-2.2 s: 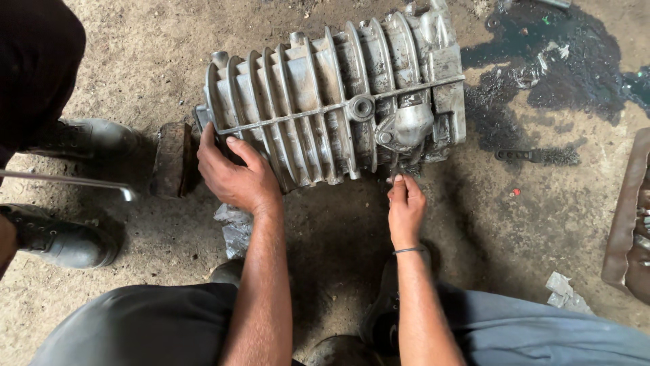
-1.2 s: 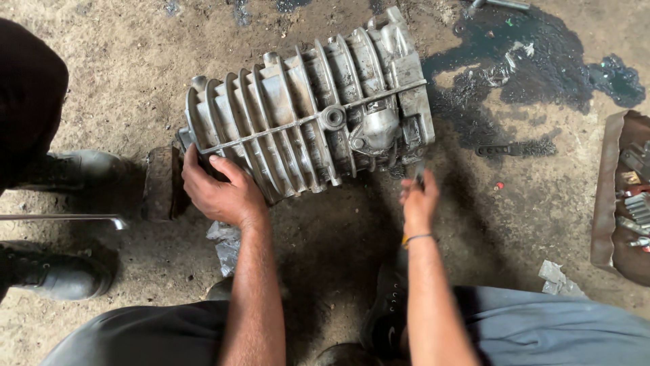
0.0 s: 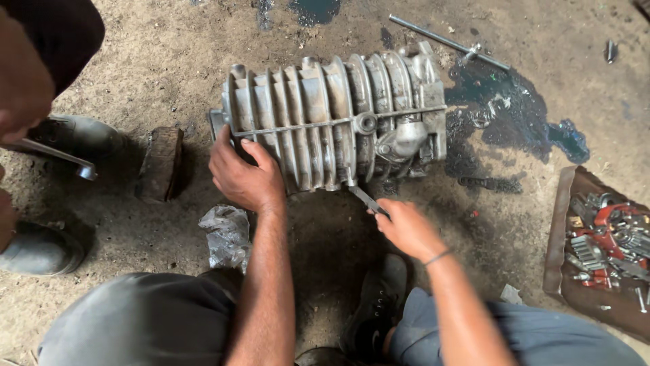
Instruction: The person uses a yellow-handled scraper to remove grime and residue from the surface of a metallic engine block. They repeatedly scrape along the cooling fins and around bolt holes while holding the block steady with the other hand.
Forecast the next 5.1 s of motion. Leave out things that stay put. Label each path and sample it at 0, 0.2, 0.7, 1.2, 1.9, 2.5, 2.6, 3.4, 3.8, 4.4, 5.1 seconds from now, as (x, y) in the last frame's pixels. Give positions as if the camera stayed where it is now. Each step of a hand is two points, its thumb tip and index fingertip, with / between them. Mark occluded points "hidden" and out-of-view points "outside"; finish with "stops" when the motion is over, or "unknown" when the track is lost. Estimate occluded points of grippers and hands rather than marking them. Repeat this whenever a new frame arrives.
yellow-handled scraper blade: (374, 205) (409, 200) (524, 132) (485, 55) (460, 60) (466, 74) (466, 68) (452, 69) (449, 81) (470, 86) (435, 50)
right hand: (378, 217)/(376, 209) (409, 211)/(405, 195) (524, 97)/(508, 83) (474, 72)/(463, 78) (414, 98)/(415, 96) (411, 109)/(406, 105) (411, 105)/(408, 104) (402, 105)/(392, 102) (405, 112)/(395, 105) (410, 115)/(404, 111) (403, 94)/(405, 96)

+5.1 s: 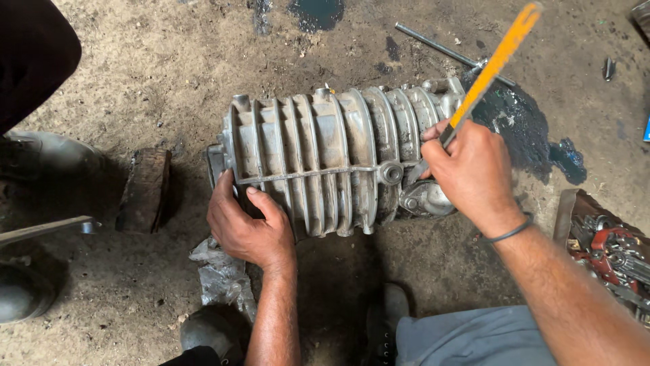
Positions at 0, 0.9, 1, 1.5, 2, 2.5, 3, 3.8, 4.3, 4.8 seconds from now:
yellow-handled scraper blade: (477, 91) (504, 139) (519, 140) (524, 148) (494, 136) (549, 126) (523, 116) (442, 110) (484, 144) (492, 165)
finned metal engine block: (343, 161) (346, 166) (347, 170) (343, 173) (338, 169) (334, 168) (322, 173) (323, 184) (328, 177) (327, 175)
left hand: (249, 187)/(227, 174) (250, 191)/(228, 176) (250, 193)/(226, 178) (244, 200)/(220, 188) (239, 200)/(216, 187) (232, 199)/(207, 190) (216, 200)/(194, 193) (261, 111)/(227, 106) (259, 108)/(228, 103) (256, 105)/(226, 104)
right hand: (434, 137)/(434, 137) (436, 170)/(426, 163) (447, 171)/(434, 161) (454, 174)/(445, 162) (447, 170)/(443, 161) (476, 145)/(470, 151) (475, 161)/(468, 151) (437, 159)/(432, 156) (449, 173)/(440, 164) (438, 189)/(429, 182)

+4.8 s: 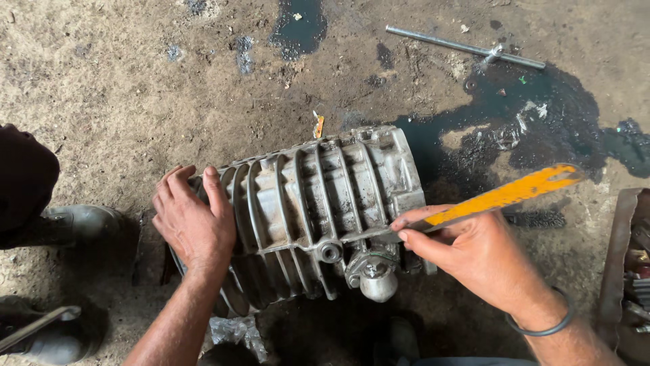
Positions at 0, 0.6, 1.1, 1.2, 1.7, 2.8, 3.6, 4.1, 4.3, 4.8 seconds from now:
yellow-handled scraper blade: (477, 204) (495, 242) (490, 217) (489, 214) (456, 306) (521, 264) (505, 194) (453, 162) (481, 158) (449, 172)
right hand: (409, 238)/(401, 228) (416, 242)/(405, 232) (415, 233)/(409, 219) (419, 230)/(413, 215) (399, 267)/(384, 254) (424, 250)/(413, 233) (423, 231)/(426, 211) (415, 219)/(423, 209) (418, 222)/(423, 206) (405, 223)/(408, 203)

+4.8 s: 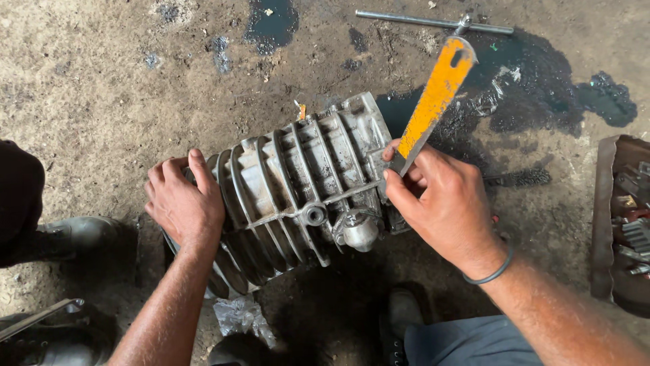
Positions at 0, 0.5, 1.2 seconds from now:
yellow-handled scraper blade: (425, 117) (410, 124) (454, 110)
right hand: (389, 175)/(389, 155) (392, 178)/(392, 162) (400, 169)/(400, 155)

